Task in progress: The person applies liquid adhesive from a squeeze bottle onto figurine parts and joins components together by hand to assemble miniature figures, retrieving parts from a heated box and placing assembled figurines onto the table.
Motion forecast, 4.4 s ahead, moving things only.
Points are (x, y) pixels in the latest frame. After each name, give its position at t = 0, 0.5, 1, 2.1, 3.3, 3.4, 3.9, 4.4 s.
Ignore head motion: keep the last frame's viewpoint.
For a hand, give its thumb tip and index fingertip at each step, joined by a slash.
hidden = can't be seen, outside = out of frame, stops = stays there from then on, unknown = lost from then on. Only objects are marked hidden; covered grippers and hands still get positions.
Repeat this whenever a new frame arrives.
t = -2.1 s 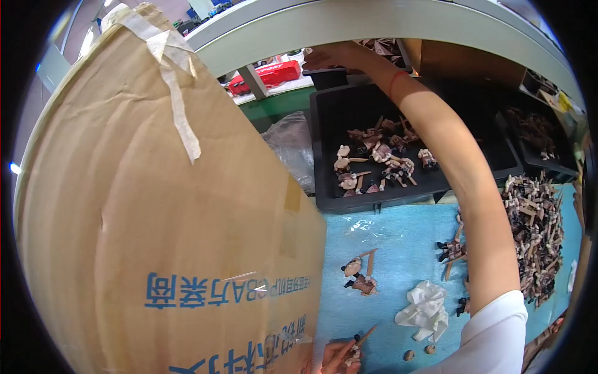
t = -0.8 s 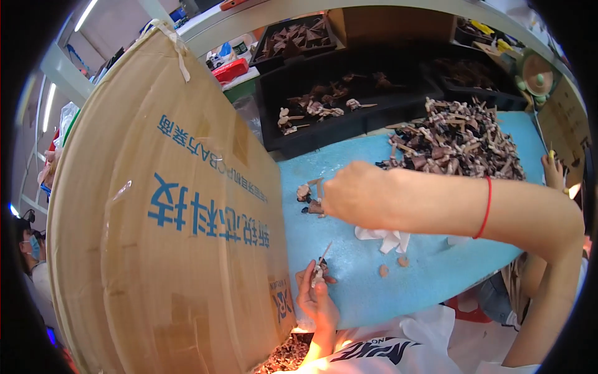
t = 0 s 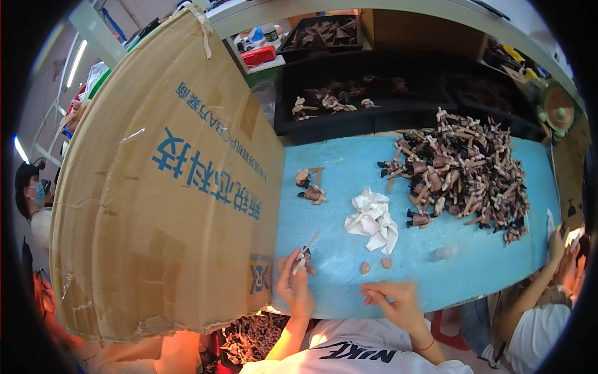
miniature figurine with long blade: (302, 261) (331, 266) (322, 272) (329, 270) (401, 308) (402, 310) (393, 302) (396, 299)
left hand: (302, 270)/(298, 252) (337, 280)/(327, 259) (328, 278)/(317, 264) (328, 280)/(326, 262) (384, 313)/(411, 293) (390, 320)/(414, 291) (394, 314)/(405, 285) (395, 311)/(412, 285)
right hand: (371, 294)/(364, 289) (392, 298)/(387, 297) (412, 300)/(409, 296) (415, 289)/(408, 287) (403, 321)/(416, 303) (404, 318)/(416, 304) (401, 305)/(410, 292) (402, 305)/(411, 294)

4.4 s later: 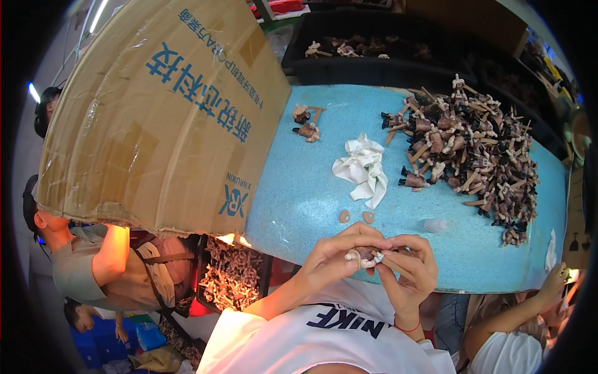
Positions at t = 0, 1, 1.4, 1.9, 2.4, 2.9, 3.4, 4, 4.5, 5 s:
miniature figurine with long blade: (364, 256) (359, 250) (356, 245) (362, 246) (364, 255) (356, 243) (302, 154) (300, 134) stops
left hand: (358, 267)/(386, 245) (355, 251)/(374, 244) (350, 246)/(370, 241) (356, 245)/(375, 241) (355, 255)/(378, 253) (350, 246)/(366, 239) (309, 157)/(302, 151) (303, 171)/(292, 148) (369, 216)/(375, 201) (402, 189)/(411, 173)
right hand: (372, 267)/(383, 255) (365, 263)/(375, 253) (361, 260)/(372, 248) (365, 261)/(376, 249) (366, 270)/(379, 258) (360, 262)/(373, 244) (369, 256)/(371, 243) (396, 259)/(398, 250) (449, 254)/(450, 249) (446, 256)/(450, 248)

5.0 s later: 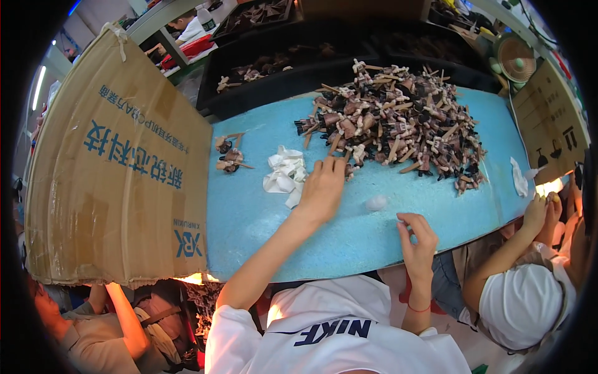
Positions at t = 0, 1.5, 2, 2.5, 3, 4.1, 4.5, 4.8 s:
miniature figurine with long blade: (346, 170) (280, 245) (276, 247) (275, 248) (275, 252) stops
translucent glue squeeze bottle: (377, 203) (340, 280) (328, 283) (326, 284) (332, 282) (334, 284) (332, 285) (329, 289)
left hand: (334, 182)/(337, 165) (286, 254)/(275, 239) (283, 256)/(271, 240) (282, 257)/(270, 241) (285, 257)/(271, 241) (288, 261)/(274, 245) (283, 262)/(274, 247) (287, 262)/(274, 247)
right hand: (399, 226)/(400, 217) (328, 293)/(352, 269) (321, 293)/(340, 271) (319, 296)/(339, 272) (325, 294)/(345, 271) (324, 298)/(347, 275) (325, 298)/(346, 274) (324, 306)/(345, 276)

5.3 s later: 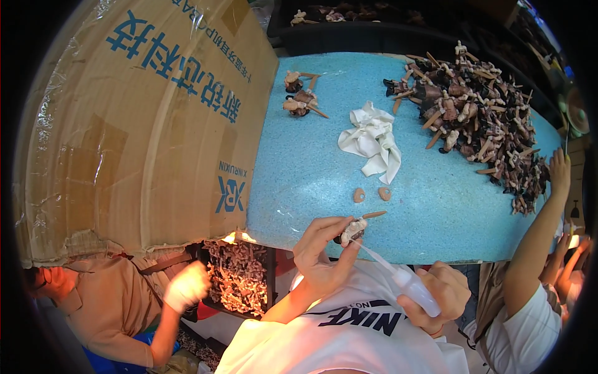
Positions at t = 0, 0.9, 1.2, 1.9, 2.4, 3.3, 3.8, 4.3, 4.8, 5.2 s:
miniature figurine with long blade: (352, 233) (350, 232) (350, 232) (316, 213) (320, 213) (355, 221) (362, 226) (363, 228) (366, 228) (374, 235)
translucent glue squeeze bottle: (416, 291) (418, 287) (419, 287) (444, 192) (437, 189) stops
small tan oval figurine part: (385, 194) (385, 194) (385, 194) (385, 194) (385, 194) (381, 235) (372, 234) (373, 236) hidden hidden
left hand: (355, 240)/(348, 220) (355, 241)/(347, 222) (354, 241)/(347, 222) (314, 226)/(314, 208) (322, 224)/(318, 210) (342, 229)/(345, 213) (346, 230)/(349, 218) (347, 231)/(352, 217) (358, 244)/(358, 212) (367, 250)/(371, 218)
right hand: (386, 300)/(417, 277) (388, 297)/(419, 274) (389, 296)/(421, 274) (432, 204)/(441, 186) (402, 210)/(407, 203) (386, 238)/(384, 220) (378, 237)/(385, 218) (376, 238)/(389, 216) (376, 239)/(390, 220) (385, 246)/(396, 222)

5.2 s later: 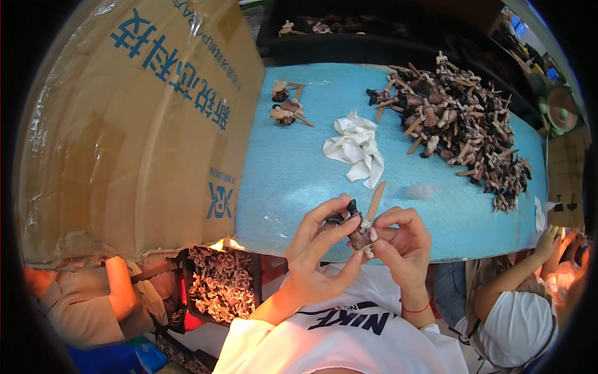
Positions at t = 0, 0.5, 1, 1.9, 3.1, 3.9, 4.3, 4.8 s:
miniature figurine with long blade: (362, 236) (370, 244) (369, 240) (368, 229) (370, 241) (374, 245) (377, 242) (373, 240)
left hand: (355, 250)/(358, 219) (364, 259)/(372, 225) (361, 255)/(373, 221) (337, 226)/(371, 220) (381, 263)/(375, 218) (375, 260)/(383, 226) stops
right hand: (372, 245)/(381, 222) (374, 258)/(393, 218) (375, 253)/(392, 213) (371, 245)/(388, 220) (376, 258)/(396, 227) (378, 259)/(402, 218) (383, 251)/(401, 198) (377, 253)/(403, 190)

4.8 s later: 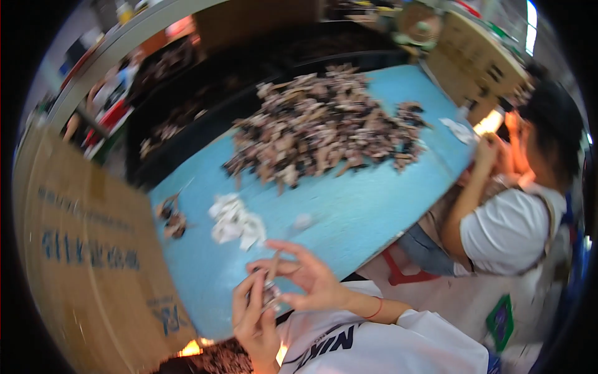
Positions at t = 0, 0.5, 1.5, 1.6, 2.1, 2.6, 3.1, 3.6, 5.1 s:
miniature figurine with long blade: (269, 294) (276, 281) (280, 275) (279, 275) (281, 280) (275, 279) (263, 281) (265, 279) (178, 245)
left hand: (281, 303)/(268, 279) (281, 293)/(268, 271) (284, 285)/(272, 263) (283, 285)/(272, 263) (293, 286)/(283, 263) (289, 288)/(277, 264) (252, 290)/(270, 266) (247, 282)/(276, 268) (229, 270)/(220, 259)
right hand: (281, 300)/(270, 241) (284, 292)/(273, 236) (288, 285)/(280, 231) (289, 285)/(281, 232) (299, 281)/(293, 229) (296, 284)/(289, 230) (293, 287)/(286, 244) (292, 284)/(285, 256) (313, 264)/(308, 258)

